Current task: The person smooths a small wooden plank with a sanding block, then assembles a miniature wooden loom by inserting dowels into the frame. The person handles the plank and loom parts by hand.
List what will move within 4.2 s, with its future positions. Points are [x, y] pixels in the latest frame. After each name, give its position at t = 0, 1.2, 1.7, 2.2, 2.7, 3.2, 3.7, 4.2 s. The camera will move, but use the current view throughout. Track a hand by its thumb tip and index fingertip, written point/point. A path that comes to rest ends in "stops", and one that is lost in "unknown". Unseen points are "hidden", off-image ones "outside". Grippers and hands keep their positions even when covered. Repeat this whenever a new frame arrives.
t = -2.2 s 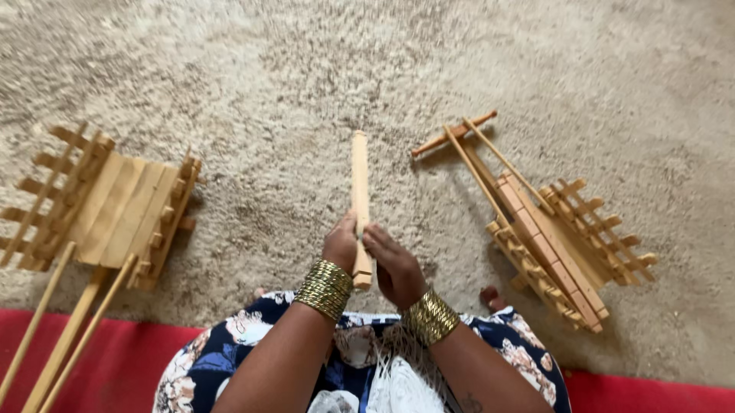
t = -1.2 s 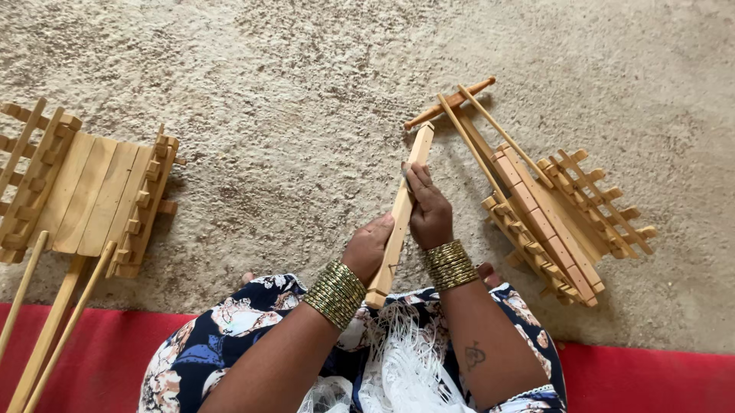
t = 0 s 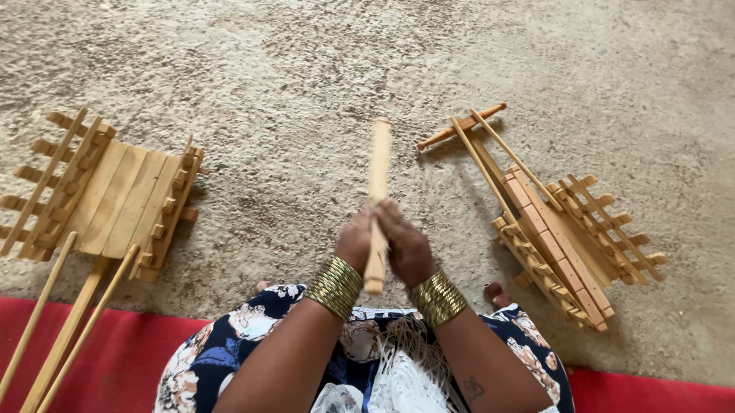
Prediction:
small wooden plank: [378, 204] [381, 209] [403, 230] [377, 213] [371, 205] [367, 208] stops
small piece of sandpaper: hidden [374, 206] [390, 201] [405, 196] [420, 191] [433, 199] [400, 197] hidden
left hand: [369, 209]/[386, 225] [382, 221]/[390, 224] [395, 227]/[411, 232] [375, 213]/[375, 196] [351, 206]/[350, 188] [351, 205]/[354, 188] [348, 195]/[347, 195] [356, 203]/[348, 193]
right hand: [382, 225]/[376, 209] [385, 219]/[377, 211] [411, 213]/[412, 205] [387, 218]/[380, 198] [423, 205]/[411, 183] [437, 202]/[433, 180] [407, 211]/[393, 194] [387, 217]/[371, 199]

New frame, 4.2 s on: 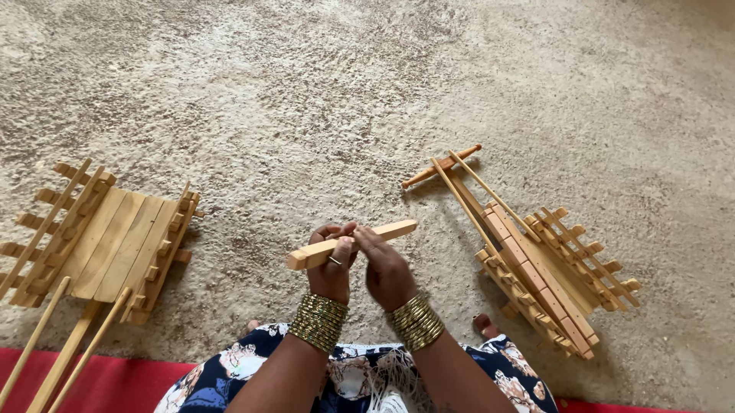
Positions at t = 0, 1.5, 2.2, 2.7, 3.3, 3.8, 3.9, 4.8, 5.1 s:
small wooden plank: [353, 243] [339, 234] [330, 239] [318, 238] [265, 215] [250, 231] [255, 230] [265, 233] [273, 238]
small piece of sandpaper: hidden [404, 228] [397, 235] hidden hidden [345, 242] [356, 243] [369, 235] [348, 243]
left hand: [346, 240]/[338, 230] [322, 228]/[322, 222] [307, 244]/[305, 227] [300, 238]/[297, 228] [317, 226]/[315, 220] [333, 253]/[323, 235] [332, 253]/[319, 233] [334, 250]/[317, 227] [345, 246]/[337, 234]
right hand: [377, 252]/[360, 235] [410, 240]/[398, 231] [402, 243]/[393, 224] [378, 238]/[372, 231] [373, 250]/[368, 233] [363, 257]/[351, 238] [369, 253]/[359, 237] [381, 252]/[372, 229] [364, 259]/[352, 236]

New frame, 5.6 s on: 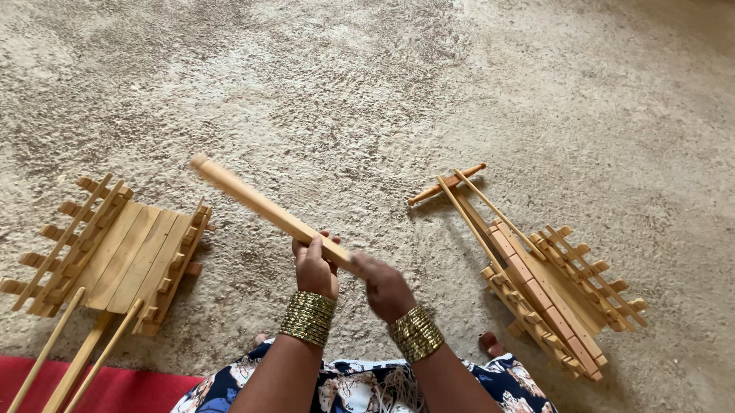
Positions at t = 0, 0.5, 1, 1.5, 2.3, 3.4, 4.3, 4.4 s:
small wooden plank: [281, 218] [361, 253] [322, 245] [378, 276] [389, 260] [332, 257] [317, 251] [315, 253]
small piece of sandpaper: [357, 265] [358, 245] [325, 270] [386, 237] hidden hidden [393, 247] [389, 245]
left hand: [315, 239]/[311, 228] [348, 249]/[369, 255] [308, 240]/[332, 249] [368, 261]/[386, 273] [385, 272]/[396, 260] [327, 246]/[348, 243] [318, 247]/[325, 240] [324, 250]/[327, 243]
right hand: [369, 270]/[354, 260] [366, 261]/[356, 253] [342, 281]/[328, 274] [380, 248]/[374, 234] [413, 240]/[410, 235] [347, 264]/[344, 249] [402, 260]/[390, 239] [395, 256]/[384, 239]

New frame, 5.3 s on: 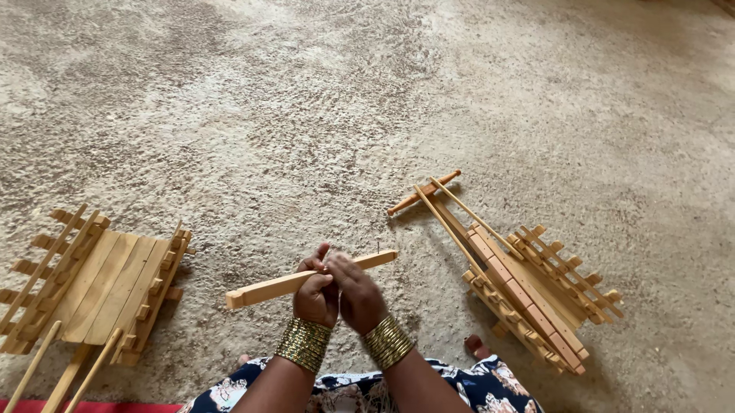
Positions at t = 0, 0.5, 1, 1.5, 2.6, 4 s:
small wooden plank: [312, 279] [321, 277] [316, 271] [301, 267] [294, 271] [255, 266]
small piece of sandpaper: hidden hidden hidden [387, 252] [386, 268] [358, 262]
left hand: [326, 278]/[318, 267] [333, 280]/[325, 268] [313, 260]/[318, 257] [290, 251]/[293, 255] [283, 260]/[278, 254] [313, 260]/[313, 256]
right hand: [339, 278]/[332, 266] [347, 276]/[340, 263] [352, 275]/[340, 261] [397, 259]/[385, 248] [398, 258]/[386, 250] [368, 274]/[358, 252]

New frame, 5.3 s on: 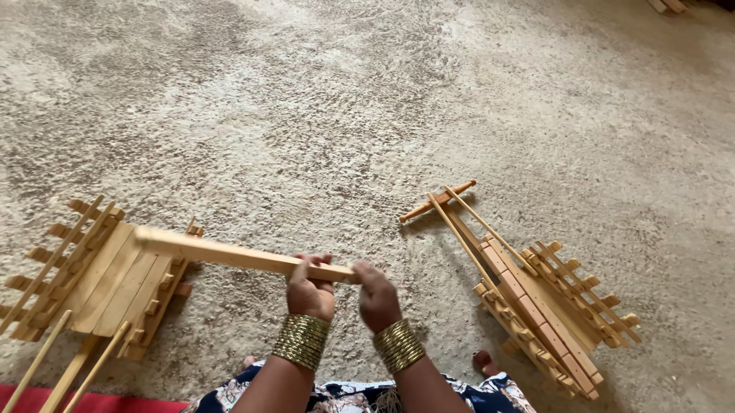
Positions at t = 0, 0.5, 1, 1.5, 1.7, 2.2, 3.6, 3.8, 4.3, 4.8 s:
small wooden plank: [250, 258] [327, 245] [346, 258] [292, 242] [342, 257] [306, 242] [372, 279] [392, 289] [345, 260] [373, 280]
small piece of sandpaper: hidden [340, 268] [351, 278] [319, 292] [345, 272] [324, 298] [373, 262] [402, 249] [336, 289] [376, 260]
left hand: [304, 258]/[304, 254] [325, 259]/[344, 265] [338, 267]/[357, 269] [291, 254]/[309, 255] [334, 264]/[351, 267] [302, 250]/[321, 253] [368, 289]/[378, 286] [380, 289]/[393, 298] [334, 260]/[352, 268] [361, 275]/[378, 286]
right hand: [368, 278]/[353, 267] [343, 295]/[329, 283] [364, 286]/[348, 282] [333, 304]/[320, 306] [350, 289]/[339, 283] [339, 311]/[324, 312] [372, 278]/[363, 269] [406, 266]/[398, 253] [345, 305]/[334, 303] [377, 276]/[369, 269]

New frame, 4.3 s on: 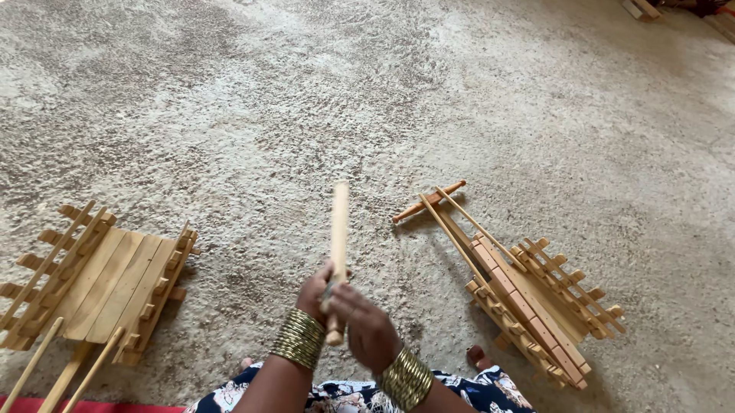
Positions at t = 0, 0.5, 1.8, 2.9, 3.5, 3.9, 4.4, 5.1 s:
small wooden plank: [339, 262] [367, 281] [388, 299] [360, 282] [379, 296] [344, 274] [373, 279] [322, 260]
small piece of sandpaper: [331, 290] [370, 261] [402, 252] [359, 265] [388, 257] [381, 267] [369, 264] [327, 293]
left hand: [328, 262]/[346, 270] [356, 277]/[372, 287] [384, 313]/[390, 274] [350, 277]/[364, 272] [368, 285]/[382, 289] [346, 273]/[353, 272] [371, 294]/[378, 287] [313, 257]/[329, 265]
right hand: [341, 306]/[330, 304] [371, 276]/[363, 270] [401, 270]/[393, 257] [367, 283]/[355, 284] [391, 269]/[385, 264] [390, 277]/[386, 263] [368, 287]/[363, 276] [336, 313]/[322, 308]

